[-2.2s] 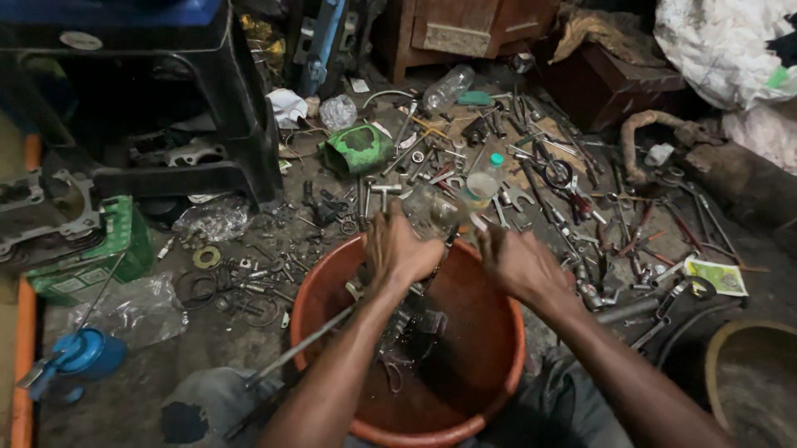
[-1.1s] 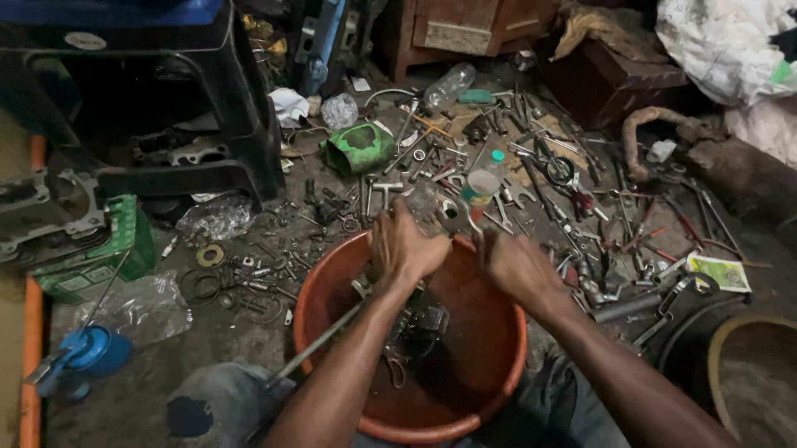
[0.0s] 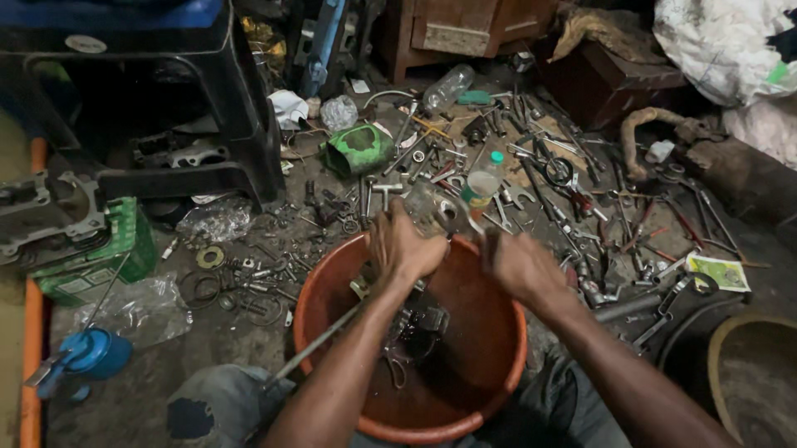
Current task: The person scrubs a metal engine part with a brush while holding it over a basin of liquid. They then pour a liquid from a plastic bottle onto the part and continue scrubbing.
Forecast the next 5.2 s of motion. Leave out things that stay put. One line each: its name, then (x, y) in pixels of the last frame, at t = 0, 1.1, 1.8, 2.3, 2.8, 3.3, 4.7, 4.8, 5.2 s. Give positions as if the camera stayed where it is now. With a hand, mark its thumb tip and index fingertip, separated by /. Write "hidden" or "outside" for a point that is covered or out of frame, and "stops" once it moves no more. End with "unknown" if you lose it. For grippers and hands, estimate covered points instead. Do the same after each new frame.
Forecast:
right hand: (483, 232)/(486, 260) (473, 237)/(474, 246) (472, 238)/(473, 239) (473, 218)/(478, 230) (469, 222)/(476, 237) (466, 232)/(474, 245) (472, 236)/(482, 246) (487, 225)/(494, 249) (479, 239)/(483, 241)

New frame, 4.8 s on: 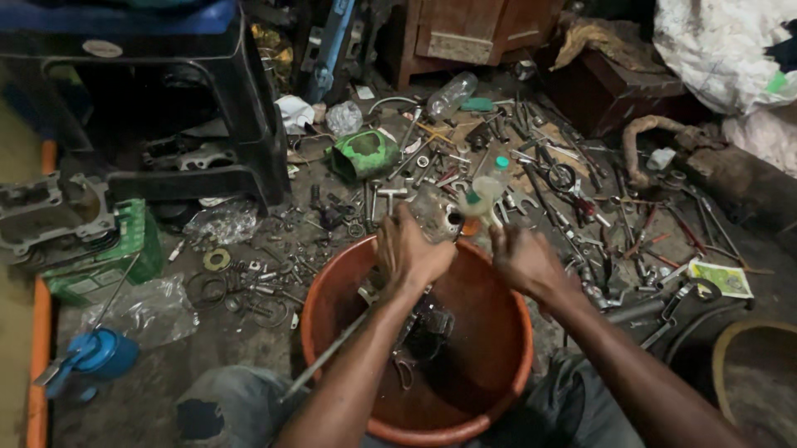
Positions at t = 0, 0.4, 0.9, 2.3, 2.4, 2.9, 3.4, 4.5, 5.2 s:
large steel open-end wrench: (498, 227) (485, 239) (490, 230) (491, 227) (484, 236) (484, 237) (488, 230) (494, 223) (488, 232)
right hand: (496, 228)/(503, 252) (489, 242)/(493, 244) (494, 241)/(498, 260) (488, 228)/(495, 248) (480, 239)/(489, 248) (488, 243)/(494, 258) (486, 233)/(493, 247) (488, 224)/(502, 241) (484, 237)/(501, 257)

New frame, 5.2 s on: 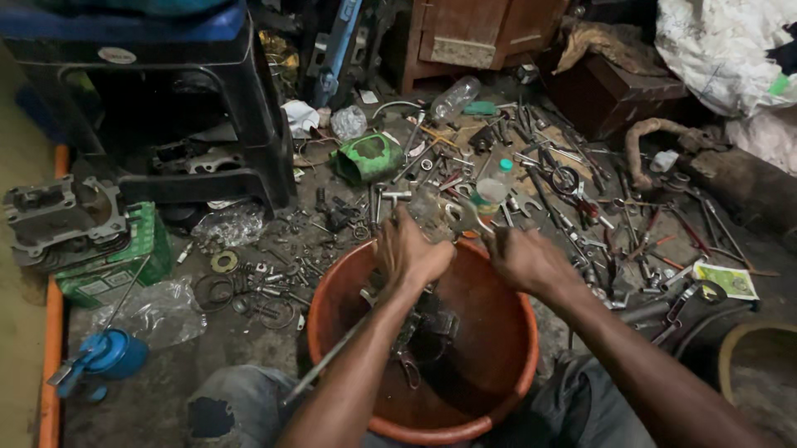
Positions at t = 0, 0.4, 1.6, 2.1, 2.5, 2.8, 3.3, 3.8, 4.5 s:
large steel open-end wrench: (491, 233) (486, 238) (489, 201) (490, 195) (490, 207) (497, 209) (477, 226) (481, 219) (483, 224)
left hand: (443, 251)/(394, 202) (443, 246)/(400, 206) (439, 257)/(387, 204) (438, 255)/(390, 203) (438, 252)/(394, 202) (441, 243)/(397, 198) (457, 239)/(398, 202) stops
right hand: (487, 237)/(503, 257) (484, 239)/(496, 253) (488, 202)/(511, 213) (494, 198)/(510, 213) (494, 208)/(503, 215) (494, 207)/(502, 224) (468, 239)/(477, 247) (478, 219)/(480, 231) (480, 224)/(482, 242)

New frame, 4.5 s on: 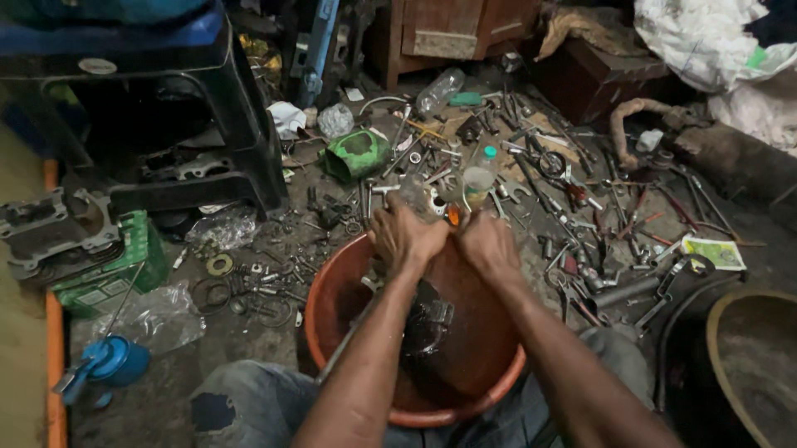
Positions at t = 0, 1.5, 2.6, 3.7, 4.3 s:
right hand: (466, 211)/(470, 228) (463, 207)/(470, 217) (456, 204)/(463, 214) (459, 216)/(470, 225) (461, 218)/(473, 240)

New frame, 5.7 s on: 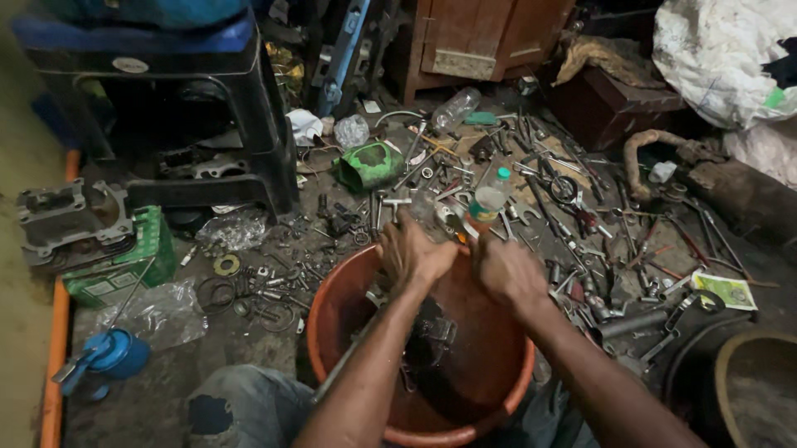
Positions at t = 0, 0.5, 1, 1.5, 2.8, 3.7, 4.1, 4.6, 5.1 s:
metal engine crankcase half with long studs: (415, 300) (416, 302) (415, 300) (415, 300) (415, 298) (417, 294) (413, 277) (392, 301) (410, 296)
large steel open-end wrench: (477, 236) (475, 239) (476, 238) (479, 235) (493, 229) (556, 296) (540, 332) hidden hidden
left hand: (459, 243)/(400, 207) (459, 242)/(399, 209) (456, 245)/(399, 208) (453, 244)/(399, 207) (447, 243)/(397, 206) (443, 244)/(421, 231) (436, 243)/(401, 211) (326, 265)/(348, 262) (373, 253)/(355, 226)
right hand: (476, 247)/(485, 250) (475, 245)/(486, 254) (474, 247)/(489, 252) (476, 240)/(485, 252) (481, 223)/(495, 238) (551, 293)/(564, 283) (522, 238)/(513, 244) (525, 201)/(488, 213) (496, 211)/(488, 209)

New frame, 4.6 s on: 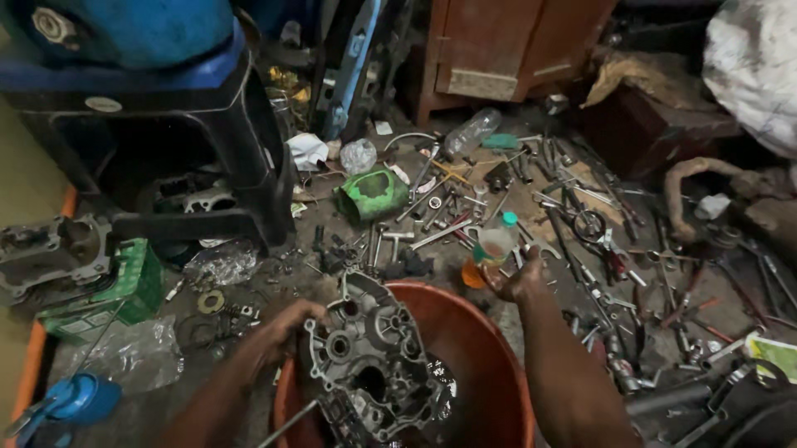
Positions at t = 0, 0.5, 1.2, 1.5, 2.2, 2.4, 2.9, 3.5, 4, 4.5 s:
metal engine crankcase half with long studs: (371, 361) (379, 369) (373, 378) stops
plastic bottle of orange liquid with green cap: (492, 250) (491, 266) (447, 305) (464, 293) (440, 306) (441, 302) (431, 322) (432, 305) (438, 292) (427, 278)
left hand: (297, 319)/(327, 312) (340, 315)/(323, 282) (363, 309)/(380, 308) (358, 295)/(367, 315) (351, 284)/(377, 303) (354, 290)/(372, 308) (362, 286)/(363, 316) (365, 306)/(376, 311) (332, 297)/(325, 281) (340, 293)/(311, 274)
right hand: (536, 246)/(494, 256) (501, 256)/(493, 253) (445, 282)/(469, 241) (467, 277)/(492, 255) (440, 289)/(470, 249) (438, 287)/(482, 235) (431, 298)/(457, 257) (440, 270)/(457, 245) (429, 262)/(461, 244) (417, 261)/(445, 244)

